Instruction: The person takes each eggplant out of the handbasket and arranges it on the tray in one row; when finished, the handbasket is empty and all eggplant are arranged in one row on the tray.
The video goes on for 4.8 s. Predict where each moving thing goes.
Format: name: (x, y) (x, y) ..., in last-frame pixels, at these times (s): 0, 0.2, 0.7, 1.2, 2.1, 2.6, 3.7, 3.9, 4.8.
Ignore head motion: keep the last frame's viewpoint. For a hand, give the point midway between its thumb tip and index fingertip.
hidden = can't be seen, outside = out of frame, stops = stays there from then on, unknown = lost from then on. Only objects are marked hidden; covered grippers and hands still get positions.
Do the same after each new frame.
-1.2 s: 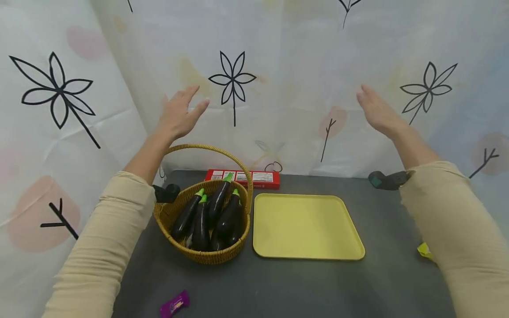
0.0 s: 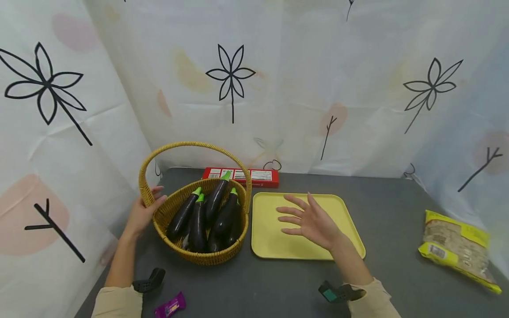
dark eggplant with green stem: (227, 214) (227, 214) (227, 214) (227, 214) (219, 206) (209, 207) (265, 201) (283, 184) (267, 213)
left hand: (161, 193) (165, 199) stops
right hand: (295, 196) (271, 197) (235, 200) (234, 202) (218, 201) (207, 205) (261, 195) (279, 183) (264, 208)

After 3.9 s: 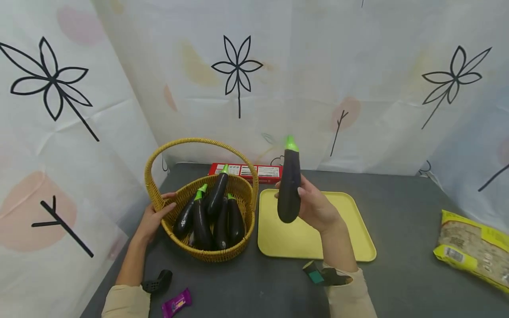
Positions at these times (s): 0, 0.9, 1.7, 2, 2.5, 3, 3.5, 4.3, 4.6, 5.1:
dark eggplant with green stem: (290, 183) (274, 210) (267, 215) stops
right hand: (286, 182) (271, 206) (268, 209) (269, 208) (278, 202) (275, 204) (267, 212) (287, 197) (294, 185) (270, 187)

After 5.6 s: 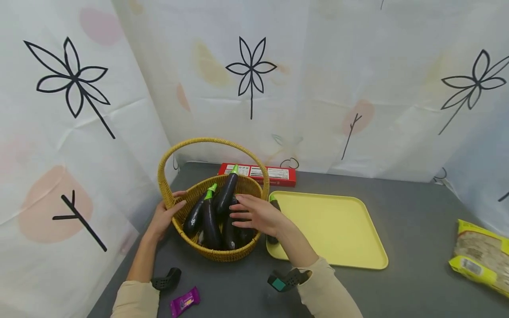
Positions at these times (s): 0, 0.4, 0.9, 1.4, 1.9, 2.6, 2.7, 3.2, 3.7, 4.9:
dark eggplant with green stem: (227, 193) (227, 193) (224, 193) (220, 195) (223, 186) (220, 213) (223, 217) (264, 224) (301, 200) (290, 222)
right hand: (235, 198) (236, 186) (229, 188) (220, 193) (221, 181) (218, 204) (220, 208) (261, 214) (302, 194) (290, 213)

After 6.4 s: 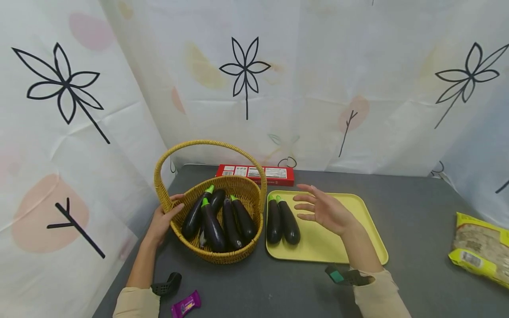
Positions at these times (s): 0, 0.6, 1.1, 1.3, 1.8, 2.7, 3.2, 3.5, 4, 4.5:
dark eggplant with green stem: (212, 227) (212, 227) (212, 227) (212, 227) (209, 227) (196, 227) (195, 225) (199, 222) (211, 216) (250, 226)
right hand: (302, 190) (260, 207) (231, 208) (223, 209) (206, 220) (196, 231) (195, 227) (197, 221) (212, 207) (249, 215)

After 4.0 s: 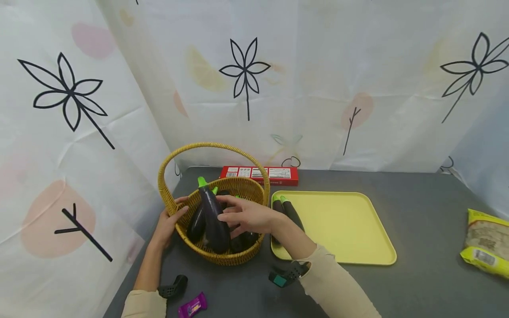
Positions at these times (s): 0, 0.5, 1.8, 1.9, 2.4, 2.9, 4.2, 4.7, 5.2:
dark eggplant with green stem: (214, 217) (253, 226) (308, 220) stops
right hand: (215, 209) (252, 216) (310, 213) (309, 214) (309, 218) (308, 215) (322, 198) (308, 195) (265, 210)

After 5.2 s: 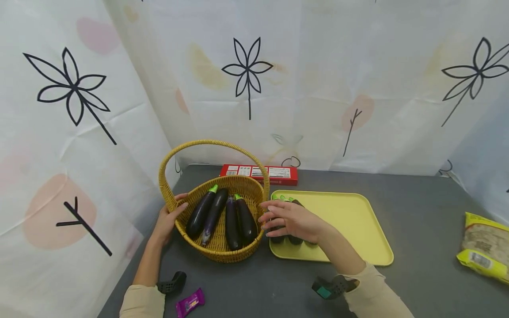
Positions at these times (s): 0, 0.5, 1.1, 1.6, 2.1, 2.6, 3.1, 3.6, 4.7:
dark eggplant with purple stem: (215, 216) (215, 216) (215, 216) (214, 216) (213, 211) (212, 207) (209, 208) (212, 203) (267, 232)
right hand: (263, 208) (226, 205) (218, 204) (216, 204) (216, 207) (208, 208) (201, 211) (211, 201) (265, 231)

